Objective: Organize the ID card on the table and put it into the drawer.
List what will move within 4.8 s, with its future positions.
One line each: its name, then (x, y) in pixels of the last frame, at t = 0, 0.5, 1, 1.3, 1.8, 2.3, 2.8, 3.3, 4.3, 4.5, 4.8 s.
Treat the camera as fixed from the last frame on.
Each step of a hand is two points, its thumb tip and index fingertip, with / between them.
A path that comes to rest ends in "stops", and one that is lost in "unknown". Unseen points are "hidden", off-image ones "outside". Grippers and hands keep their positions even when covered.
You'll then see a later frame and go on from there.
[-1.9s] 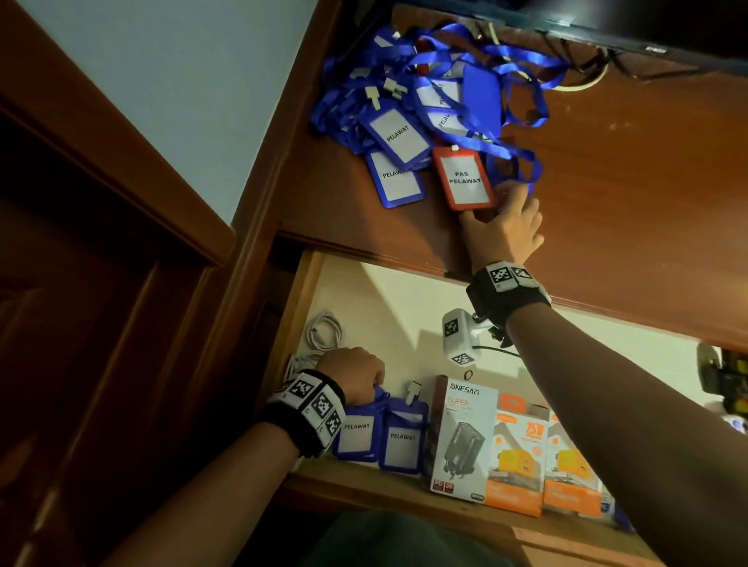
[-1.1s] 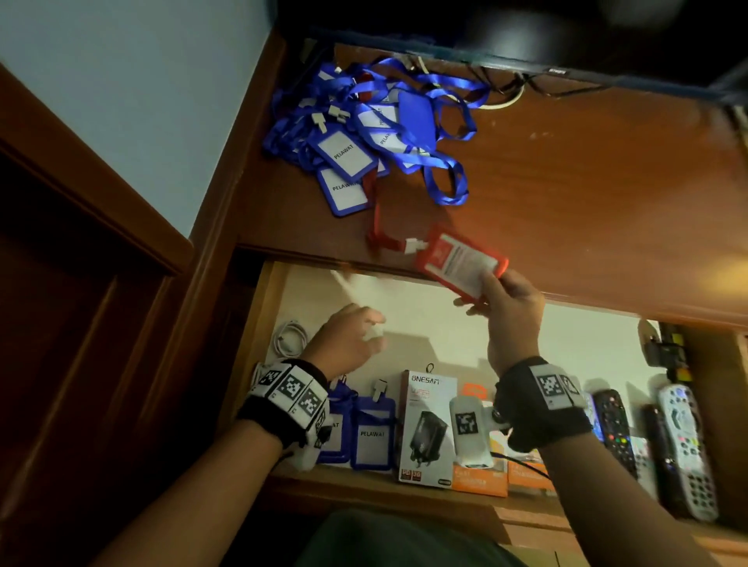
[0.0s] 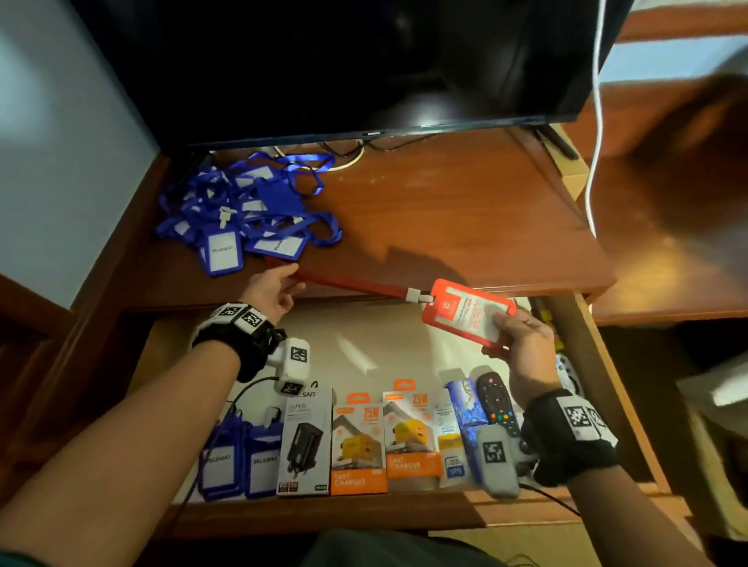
red ID card holder with lanyard: (469, 312) (492, 306) (473, 308) (393, 329) (290, 353) (237, 393) (224, 352) (234, 357) (256, 334) (253, 328) (236, 331)
left hand: (298, 266)/(296, 266) (307, 188)/(306, 186) (352, 280)/(350, 275) (358, 316)/(381, 339) (277, 327)/(286, 320) (248, 356)/(255, 334) (217, 327)/(212, 305) (207, 344)/(186, 316) (233, 351)/(242, 352) (235, 344)/(238, 343) (223, 342)/(230, 336)
right hand: (494, 316)/(487, 312) (516, 316)/(506, 313) (494, 312)/(490, 321) (416, 330)/(415, 329) (322, 358)/(300, 348) (240, 350)/(251, 318) (222, 376)/(223, 369) (260, 356)/(267, 378) (259, 349)/(255, 359) (243, 361)/(246, 362) (216, 389)/(218, 405)

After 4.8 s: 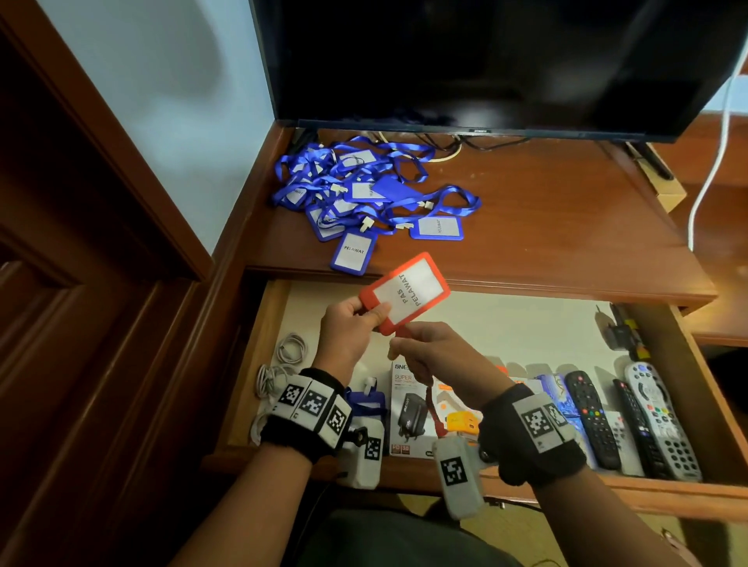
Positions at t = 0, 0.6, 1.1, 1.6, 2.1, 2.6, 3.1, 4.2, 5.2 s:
red ID card holder with lanyard: (406, 292) (435, 364) (406, 393) (409, 405) (383, 292) (365, 256) (382, 321) (405, 277) (396, 316)
left hand: (387, 302)/(387, 298) (409, 354)/(409, 360) (388, 376)/(372, 379) (380, 383)/(388, 385) (358, 308)/(368, 304) (344, 279)/(353, 279) (368, 320)/(368, 322) (371, 285)/(386, 275) (362, 311)/(371, 309)
right hand: (392, 341)/(390, 357) (421, 310)/(433, 330) (407, 323)/(424, 342) (412, 319)/(423, 336) (391, 326)/(389, 334) (364, 310)/(358, 324) (374, 300)/(383, 324) (386, 295)/(378, 300) (421, 289)/(418, 287)

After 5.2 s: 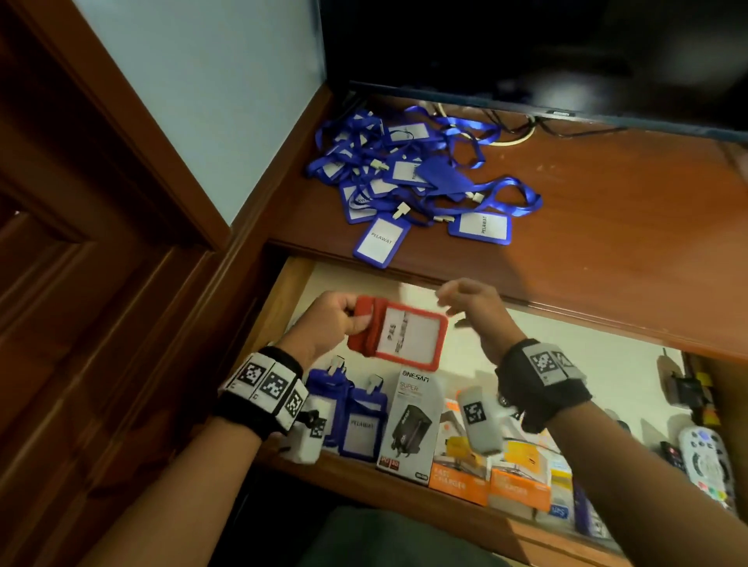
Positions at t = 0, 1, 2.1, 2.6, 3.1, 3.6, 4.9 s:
red ID card holder with lanyard: (399, 333) (362, 424) stops
blue ID card holder with lanyard: (482, 226) (495, 260) (490, 278) (483, 287) (606, 337) (630, 355) (479, 415)
left hand: (368, 314)/(377, 315) (387, 403)/(393, 377) (359, 387)/(355, 362) (439, 292)/(449, 237) (383, 245)/(386, 238) (359, 158)/(371, 157) (507, 374)/(506, 374)
right hand: (443, 299)/(438, 297) (476, 313)/(498, 275) (511, 318)/(505, 302) (496, 302)/(496, 302) (599, 348)/(629, 350) (625, 360)/(653, 375) (486, 358)/(488, 359)

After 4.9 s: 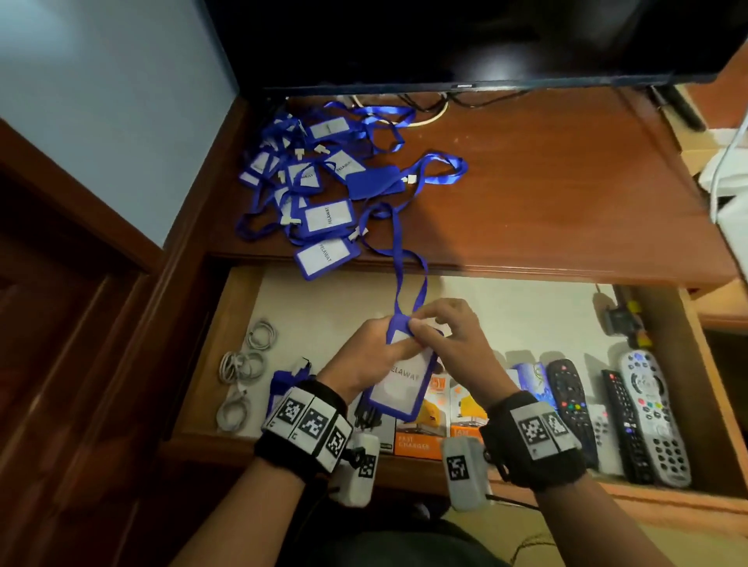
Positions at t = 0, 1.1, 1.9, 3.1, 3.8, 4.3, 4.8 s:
blue ID card holder with lanyard: (401, 372) (320, 312) (343, 341) (362, 383) (393, 437) (355, 386) (342, 451)
left hand: (427, 332)/(427, 332) (310, 276)/(312, 262) (318, 333)/(321, 332) (348, 366)/(336, 365) (358, 429)/(369, 419) (330, 395)/(340, 397) (337, 427)/(329, 442)
right hand: (409, 321)/(410, 322) (327, 327)/(340, 344) (364, 310)/(359, 336) (355, 345)/(363, 368) (410, 433)/(409, 447) (345, 431)/(342, 468) (334, 425)/(341, 465)

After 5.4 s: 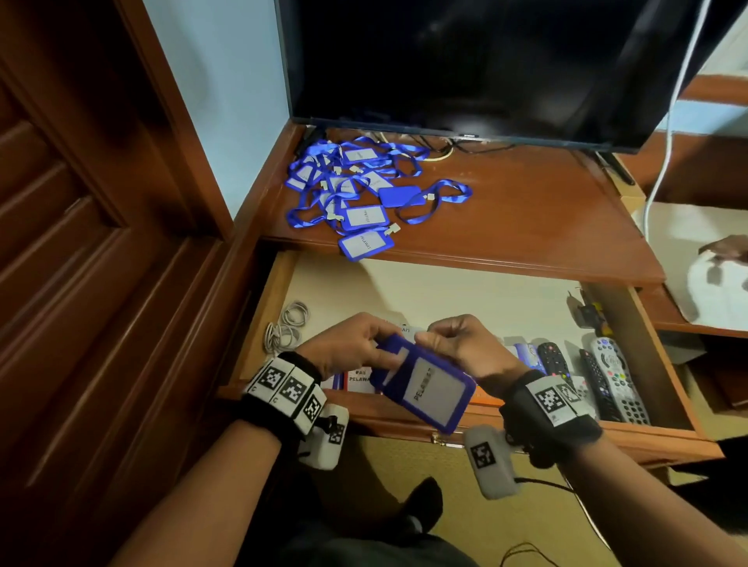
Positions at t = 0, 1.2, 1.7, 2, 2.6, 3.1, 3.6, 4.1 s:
blue ID card holder with lanyard: (424, 383) (334, 207) (308, 317) (308, 330) (322, 332) (329, 337) (356, 286) (356, 286)
blue ID card holder with lanyard: (366, 243) (366, 243) (366, 243) (365, 242) (417, 263) (460, 252) (463, 243) (508, 235)
blue ID card holder with lanyard: (365, 217) (365, 217) (365, 217) (365, 217) (365, 217) (365, 217) (384, 217) (388, 207)
left hand: (401, 359)/(408, 355) (324, 275)/(329, 268) (322, 340)/(319, 340) (327, 354)/(325, 352) (332, 349)/(335, 338) (332, 355)/(339, 345) (392, 264)/(386, 222) (388, 145)/(395, 135)
right hand: (412, 335)/(427, 357) (372, 291)/(368, 296) (363, 253)/(364, 271) (354, 246)/(348, 255) (423, 270)/(421, 266) (469, 261)/(458, 244) (477, 246)/(462, 234) (530, 230)/(523, 223)

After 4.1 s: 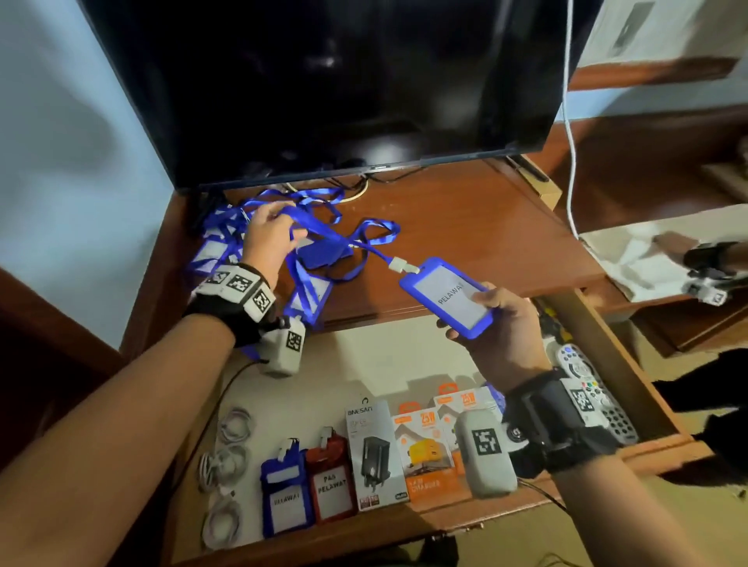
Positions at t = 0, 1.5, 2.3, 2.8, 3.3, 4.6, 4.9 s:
blue ID card holder with lanyard: (450, 297) (367, 355) (339, 365) (373, 369) (371, 375) (377, 394) (380, 397)
left hand: (289, 219)/(294, 204) (361, 329)/(357, 298) (336, 334)/(322, 317) (357, 382)/(342, 367) (369, 394)/(360, 385) (356, 403)/(357, 391) (354, 398)/(357, 382)
right hand: (474, 302)/(463, 288) (354, 339)/(346, 327) (341, 373)/(338, 377) (384, 340)/(388, 354) (379, 342)/(380, 363) (362, 361)/(375, 377) (365, 351)/(387, 365)

